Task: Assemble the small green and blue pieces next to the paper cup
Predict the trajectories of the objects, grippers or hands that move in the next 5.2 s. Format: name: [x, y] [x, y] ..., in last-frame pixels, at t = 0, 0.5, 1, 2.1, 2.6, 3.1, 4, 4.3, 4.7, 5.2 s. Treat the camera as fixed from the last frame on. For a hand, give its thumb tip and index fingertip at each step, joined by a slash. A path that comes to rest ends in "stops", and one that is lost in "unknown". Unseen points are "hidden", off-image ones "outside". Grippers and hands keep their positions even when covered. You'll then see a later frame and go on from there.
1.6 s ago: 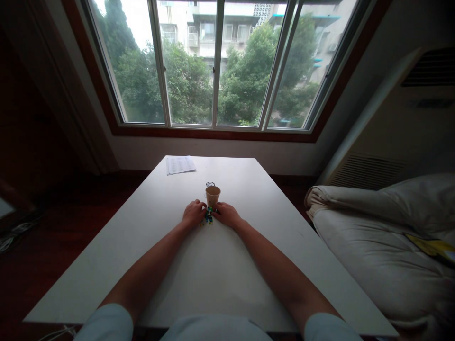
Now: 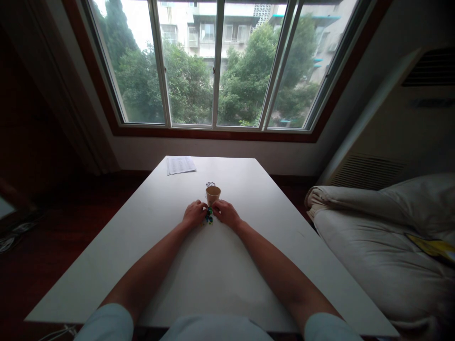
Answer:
right hand: [214, 210]/[214, 211] [221, 196]/[218, 197] [219, 194]/[217, 195] [218, 198]/[214, 195] [223, 203]/[221, 204] [216, 209]/[213, 208] [215, 210]/[209, 207] [214, 211]/[210, 209] [220, 205]/[218, 205] [217, 208]/[216, 205]

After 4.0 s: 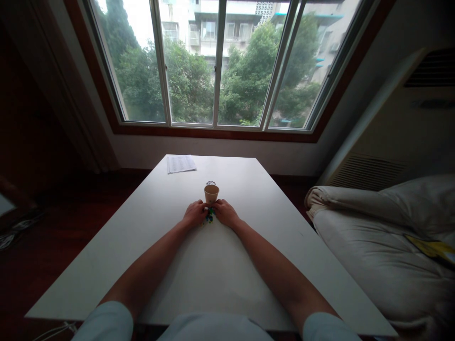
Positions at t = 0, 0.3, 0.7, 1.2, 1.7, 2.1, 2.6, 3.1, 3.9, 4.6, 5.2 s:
left hand: [207, 210]/[211, 207] [206, 210]/[209, 207] [205, 209]/[206, 204] [207, 210]/[208, 204] [205, 208]/[208, 206] [207, 209]/[210, 207] [207, 210]/[211, 207] [207, 210]/[211, 208] [209, 209]/[210, 210] [214, 229]/[214, 210] [222, 226]/[225, 211]
right hand: [215, 209]/[209, 206] [214, 210]/[210, 208] [220, 204]/[218, 205] [217, 207]/[216, 204] [217, 206]/[216, 207] [214, 209]/[212, 208] [214, 210]/[210, 207] [214, 210]/[210, 208] [220, 205]/[216, 205] [225, 202]/[220, 203] [228, 200]/[223, 200]

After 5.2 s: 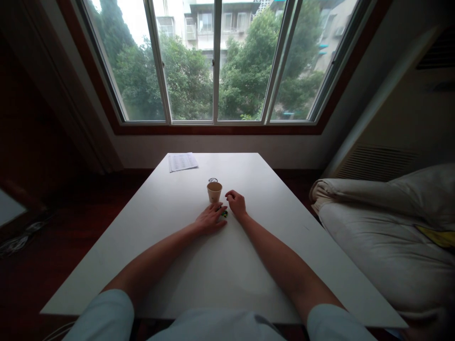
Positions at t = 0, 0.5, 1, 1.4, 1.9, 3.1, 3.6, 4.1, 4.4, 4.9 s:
left hand: [225, 223]/[228, 208] [228, 214]/[228, 211] [224, 214]/[226, 214] [223, 214]/[225, 209] [225, 216]/[229, 212] [217, 209]/[223, 208] [222, 211]/[225, 209] [220, 209]/[224, 207] [225, 217]/[229, 211] [224, 215]/[225, 213]

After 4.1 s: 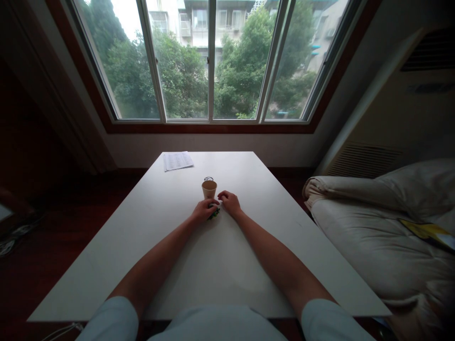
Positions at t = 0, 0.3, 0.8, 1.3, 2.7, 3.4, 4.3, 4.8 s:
left hand: [216, 207]/[219, 205] [221, 215]/[225, 209] [219, 213]/[221, 211] [218, 212]/[221, 209] [216, 206]/[217, 207] [208, 200]/[206, 198] [211, 205]/[210, 204] [219, 217]/[222, 209]
right hand: [223, 198]/[219, 197] [223, 198]/[218, 198] [224, 197]/[219, 197] [224, 198]/[218, 198] [224, 198]/[219, 197] [220, 196]/[221, 187] stops

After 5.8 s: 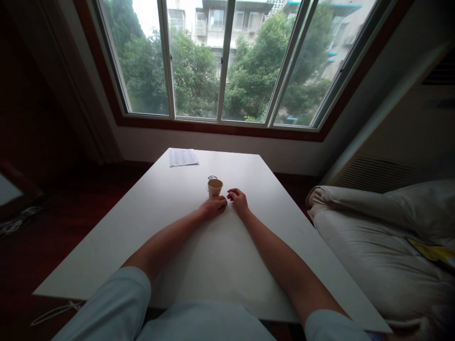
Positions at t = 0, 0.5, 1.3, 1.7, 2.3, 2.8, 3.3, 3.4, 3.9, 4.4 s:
left hand: [224, 207]/[226, 208] [220, 202]/[221, 203] [210, 200]/[211, 201] stops
right hand: [231, 194]/[229, 193] [228, 198]/[225, 197] [221, 207]/[219, 201] [222, 207]/[220, 202] [223, 204]/[221, 204] [224, 205]/[220, 204] [224, 204]/[221, 204] [223, 203]/[220, 203] [221, 188]/[217, 188] [218, 186]/[215, 185]

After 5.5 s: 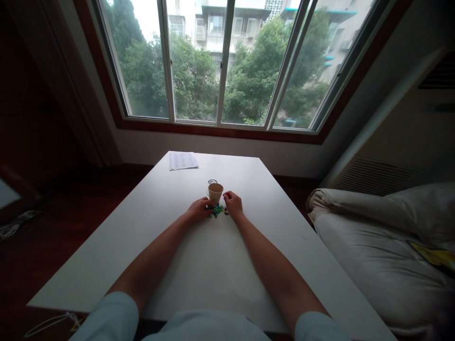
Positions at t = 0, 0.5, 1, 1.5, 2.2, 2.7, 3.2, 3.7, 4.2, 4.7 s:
left hand: [211, 211]/[214, 208] [211, 208]/[213, 208] [209, 201]/[213, 202] [208, 199]/[211, 200] [208, 199]/[212, 199] [206, 199]/[210, 200] [210, 199]/[214, 190] [213, 203]/[217, 189] [205, 197]/[206, 193] [206, 200]/[207, 197]
right hand: [226, 195]/[224, 197] [225, 196]/[223, 197] [225, 196]/[223, 197] [224, 196]/[223, 197] [224, 196]/[222, 198] [224, 196]/[223, 198] [224, 196]/[222, 198] [224, 196]/[222, 198] [221, 211]/[227, 208] [222, 214]/[221, 211]

